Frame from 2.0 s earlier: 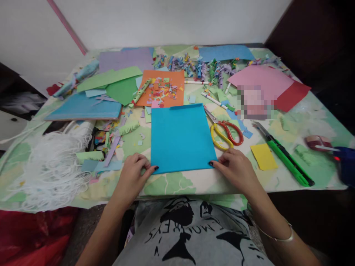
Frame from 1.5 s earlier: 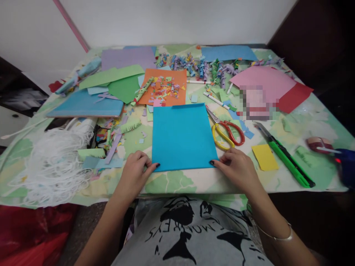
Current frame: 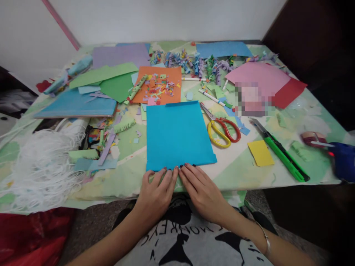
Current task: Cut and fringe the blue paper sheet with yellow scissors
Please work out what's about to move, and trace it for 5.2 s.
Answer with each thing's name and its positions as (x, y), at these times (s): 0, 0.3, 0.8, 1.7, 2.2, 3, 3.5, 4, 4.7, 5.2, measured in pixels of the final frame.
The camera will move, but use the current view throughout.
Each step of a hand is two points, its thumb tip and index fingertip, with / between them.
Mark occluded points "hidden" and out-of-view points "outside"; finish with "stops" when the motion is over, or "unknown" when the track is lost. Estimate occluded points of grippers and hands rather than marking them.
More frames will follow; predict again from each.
left hand: (171, 182)/(177, 170) (171, 182)/(178, 170) (168, 167)/(167, 160) (165, 163)/(160, 166) (163, 164)/(162, 163) (168, 174)/(178, 167) (169, 183)/(175, 170) (169, 183)/(176, 170) (165, 184)/(173, 171) (149, 188)/(159, 176)
right hand: (188, 187)/(178, 173) (189, 186)/(178, 172) (204, 162)/(200, 151) (206, 155)/(211, 157) (207, 154)/(203, 159) (194, 175)/(184, 167) (197, 179)/(182, 169) (197, 178)/(182, 169) (200, 178)/(186, 168) (222, 172)/(205, 166)

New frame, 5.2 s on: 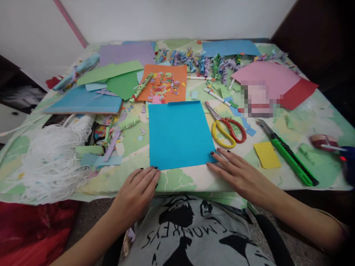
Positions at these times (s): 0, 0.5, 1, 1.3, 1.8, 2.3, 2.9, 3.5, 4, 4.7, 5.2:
left hand: (152, 185)/(163, 174) (148, 185)/(154, 175) (176, 163)/(163, 142) (164, 166)/(153, 146) (153, 169)/(142, 150) (155, 167)/(154, 155) (147, 161)/(149, 161) (149, 162)/(152, 158) (193, 192)/(189, 165) (192, 190)/(191, 166) (189, 190)/(187, 168)
right hand: (226, 172)/(209, 165) (236, 169)/(222, 162) (187, 166)/(195, 178) (192, 168)/(196, 179) (220, 162)/(228, 171) (214, 165)/(213, 154) (213, 156)/(212, 156) (211, 155)/(212, 156) (211, 157)/(212, 157) (203, 172)/(194, 164) (207, 177)/(199, 165)

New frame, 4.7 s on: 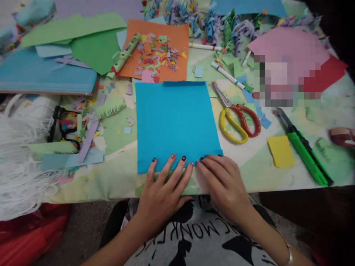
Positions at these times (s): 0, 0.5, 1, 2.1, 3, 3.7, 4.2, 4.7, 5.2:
left hand: (194, 193)/(193, 166) (191, 193)/(188, 168) (167, 193)/(160, 170) (173, 192)/(174, 171) (181, 194)/(179, 169) (181, 195)/(192, 170) (166, 195)/(180, 172) (185, 168)/(175, 178) (184, 171)/(174, 181)
right hand: (208, 175)/(198, 164) (213, 180)/(204, 165) (225, 177)/(214, 163) (194, 186)/(190, 166) (218, 180)/(213, 167) (219, 180)/(208, 167) (238, 176)/(226, 163) (198, 170)/(200, 178) (204, 168)/(207, 175)

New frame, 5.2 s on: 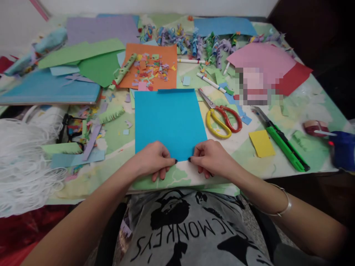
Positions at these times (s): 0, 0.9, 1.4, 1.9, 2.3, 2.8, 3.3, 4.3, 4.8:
green and black utility knife: (281, 140) (281, 140) (280, 132) (243, 154) (241, 148) (245, 152) (246, 153) (246, 157) (247, 159)
left hand: (177, 163)/(167, 171) (157, 167)/(142, 176) (162, 155)/(148, 165) (177, 158)/(184, 157) (176, 157)/(189, 157) (187, 152)/(201, 149) (190, 154)/(202, 148) (189, 154)/(202, 148) (190, 154)/(206, 148)
right hand: (194, 161)/(196, 166) (233, 151)/(235, 156) (287, 142)/(285, 137) (260, 163)/(245, 152) (258, 154)/(243, 145) (264, 151)/(244, 149) (265, 154)/(247, 151) (266, 160)/(249, 156) (266, 163)/(249, 156)

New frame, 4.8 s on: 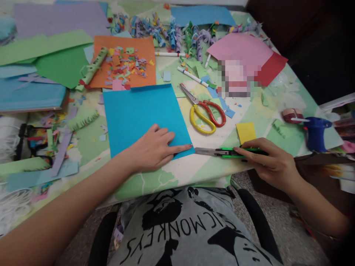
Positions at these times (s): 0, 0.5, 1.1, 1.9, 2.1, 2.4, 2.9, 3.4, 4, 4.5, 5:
green and black utility knife: (231, 153) (228, 154) (228, 156) (225, 158) (224, 158) (222, 158) (222, 158) (220, 159) (219, 158) (214, 159) (212, 158)
left hand: (175, 154)/(191, 146) (174, 153)/(191, 146) (175, 153)/(191, 147) (175, 153)/(191, 146) (175, 154)/(192, 146) (175, 153)/(191, 146) (175, 154)/(191, 146) (175, 154)/(191, 146) (169, 150)/(171, 156) stops
right hand: (248, 155)/(232, 150) (245, 157)/(229, 152) (245, 162)/(229, 154) (244, 164)/(228, 157) (244, 164)/(228, 157) (243, 163)/(226, 157) (242, 162)/(225, 157) (240, 163)/(223, 158) (239, 162)/(224, 156) (235, 162)/(217, 157) (234, 161)/(216, 157)

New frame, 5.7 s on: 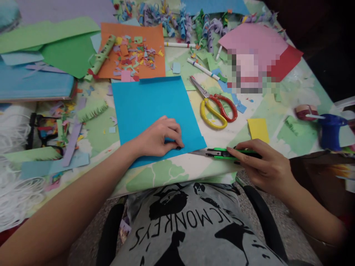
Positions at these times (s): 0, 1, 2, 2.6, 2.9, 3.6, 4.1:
green and black utility knife: (221, 154) (217, 155) (215, 157) (212, 157) (213, 158) (208, 160) (207, 161)
left hand: (179, 143)/(181, 150) (179, 143)/(177, 149) (172, 142)/(178, 148) stops
right hand: (245, 157)/(226, 152) (240, 157)/(220, 153) (238, 160)/(220, 156) (235, 161)/(216, 156) (233, 162)/(216, 157) (230, 163)/(211, 157) (228, 164)/(209, 159)

